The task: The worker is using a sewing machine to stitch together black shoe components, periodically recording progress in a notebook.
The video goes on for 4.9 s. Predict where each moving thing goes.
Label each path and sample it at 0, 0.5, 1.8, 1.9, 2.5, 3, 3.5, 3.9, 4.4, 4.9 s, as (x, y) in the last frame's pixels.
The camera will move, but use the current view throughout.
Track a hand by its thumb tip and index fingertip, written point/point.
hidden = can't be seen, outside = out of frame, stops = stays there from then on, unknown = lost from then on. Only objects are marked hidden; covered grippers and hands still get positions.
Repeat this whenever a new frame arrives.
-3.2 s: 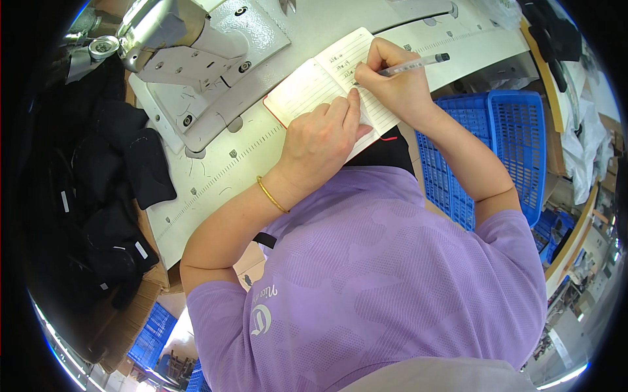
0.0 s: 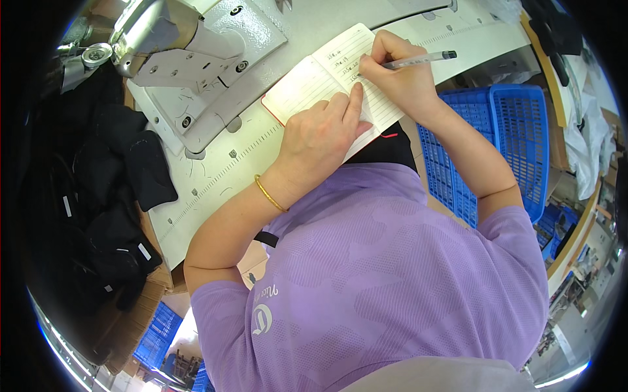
clear pen with black ends: (412, 62) (412, 60) (410, 61) (405, 66) stops
left hand: (367, 126)/(362, 87) (365, 127)/(358, 87) (362, 127)/(351, 91) stops
right hand: (362, 59)/(382, 63) (361, 59)/(382, 63) (355, 60)/(374, 65) (353, 65)/(372, 69) stops

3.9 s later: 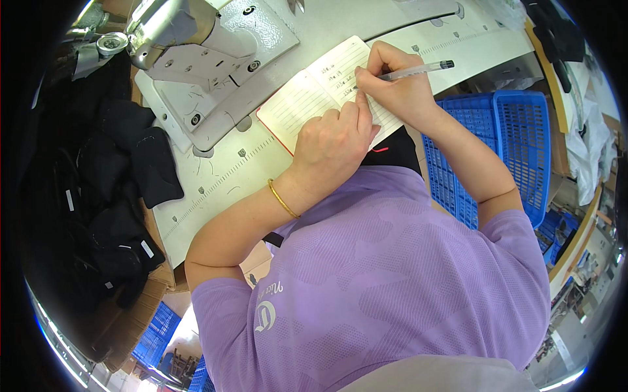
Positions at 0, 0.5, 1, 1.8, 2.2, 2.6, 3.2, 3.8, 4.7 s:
clear pen with black ends: (409, 72) (413, 71) (410, 71) (411, 70) (412, 69) (451, 76) (427, 150) (385, 192) (371, 188)
right hand: (356, 70)/(378, 77) (358, 70)/(379, 77) (361, 70)/(379, 72) (363, 66)/(380, 74) (364, 67)/(381, 75) (419, 52)/(418, 71) (364, 142)/(386, 149) (402, 177)/(390, 181) (388, 189)/(362, 183)

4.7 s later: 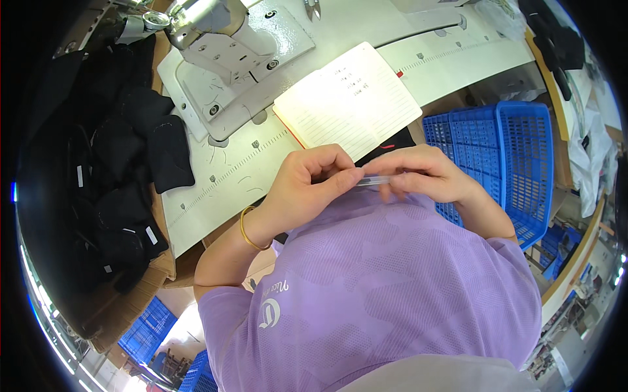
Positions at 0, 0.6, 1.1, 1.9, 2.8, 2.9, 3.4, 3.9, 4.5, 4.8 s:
left hand: (356, 173)/(351, 181) (362, 178)/(358, 183) (356, 172)/(343, 188) (356, 173)/(341, 187) stops
right hand: (393, 181)/(368, 175) (374, 196)/(371, 188) (368, 194)/(372, 188) (366, 190)/(364, 185) (363, 189)/(361, 184) stops

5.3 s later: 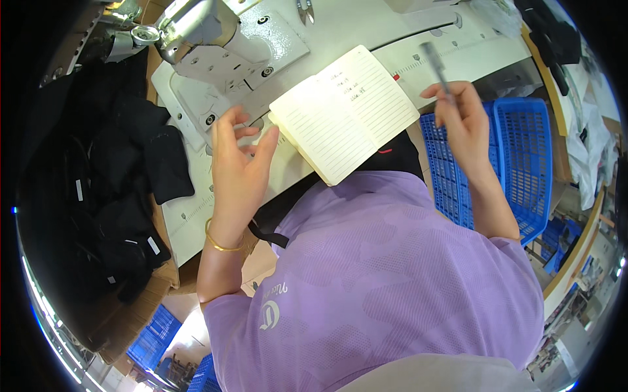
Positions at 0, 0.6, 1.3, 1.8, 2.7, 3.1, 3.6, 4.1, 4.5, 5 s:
red-covered notebook: (343, 113) (368, 112) (371, 87) (352, 69) (355, 96) (362, 96) (367, 100) (357, 87) (389, 99) (500, 3)
clear pen with black ends: (443, 83) (390, 111) (401, 91) (370, 73) (299, 43) (309, 57) (312, 62) (303, 33) (363, 31) hidden
left hand: (271, 130)/(246, 108) (362, 141)/(354, 112) (319, 79)/(357, 67) (336, 85)/(350, 70) (332, 88)/(339, 61) (345, 96)/(341, 69) (349, 98)/(351, 74) (334, 82)/(337, 64) (363, 79)/(373, 68) (398, 92)/(402, 85)
right hand: (442, 98)/(434, 94) (389, 129)/(384, 115) (402, 110)/(415, 98) (378, 74)/(377, 59) (338, 89)/(334, 74) (365, 118)/(360, 98) (370, 120)/(365, 102) (428, 65)/(403, 45) (410, 63)/(412, 33) (515, 6)/(523, 20)

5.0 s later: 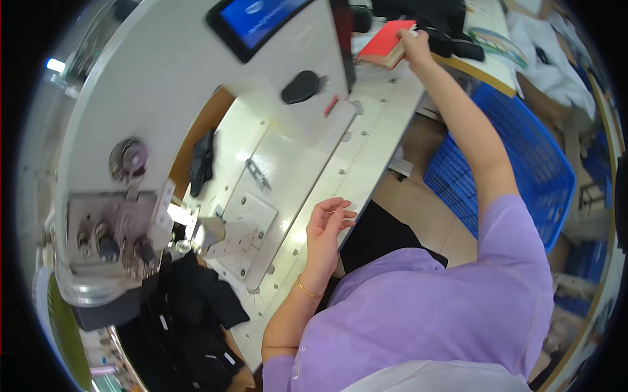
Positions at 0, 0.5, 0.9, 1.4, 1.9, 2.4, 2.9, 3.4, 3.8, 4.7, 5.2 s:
red-covered notebook: (387, 43) (380, 36) (366, 47) stops
metal thread snips: (258, 174) (258, 174) (258, 174) (271, 164) (284, 181) (300, 179) (269, 255) (240, 248) (238, 242) (220, 231) (220, 224)
black fabric shoe piece: (226, 305) (226, 305) (232, 297) (223, 295) (239, 289) (237, 294) (220, 275) (205, 264) (204, 263) (200, 257) (197, 252)
left hand: (338, 208)/(341, 199) (241, 276)/(227, 276) (244, 300)/(211, 299) (226, 304)/(208, 295) (230, 289)/(229, 279) (224, 284)/(228, 276) (206, 262)/(208, 255) (164, 243)/(168, 228) (186, 279)/(183, 267) (206, 257)/(198, 247) (208, 262)/(198, 252)
right hand: (395, 32)/(415, 32) (390, 25)/(393, 23) (286, 217)/(278, 207) (272, 167)/(275, 163) (295, 185)/(283, 184) (304, 189)/(293, 176) (247, 267)/(254, 264) (221, 260)/(243, 265) (220, 258)/(244, 264) (206, 248)/(225, 257) (205, 244)/(223, 257)

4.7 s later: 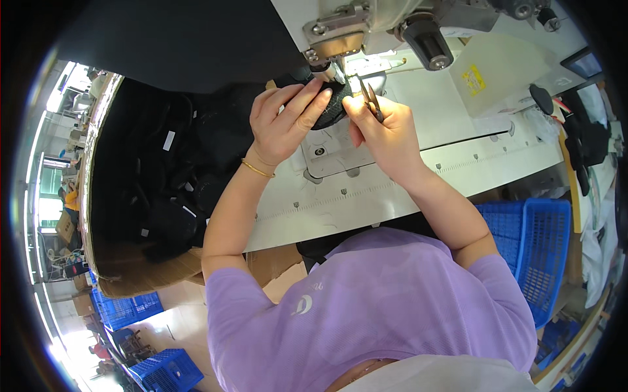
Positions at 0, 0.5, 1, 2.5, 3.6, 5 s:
metal thread snips: (372, 101) (381, 94) (384, 97) (382, 145) (380, 153) (400, 146)
black fabric shoe piece: (324, 103) (334, 96) (318, 97) (324, 99) (337, 165) (341, 152)
left hand: (314, 108)/(329, 91) (326, 116)/(335, 96) (321, 126)/(323, 105) (321, 106)/(327, 90) (318, 144)/(327, 140) (302, 101)/(319, 97)
right hand: (349, 102)/(355, 128) (352, 96)/(356, 126) (355, 99)/(350, 122) (378, 122)/(358, 140) (375, 145)/(366, 156) (369, 149)/(373, 163)

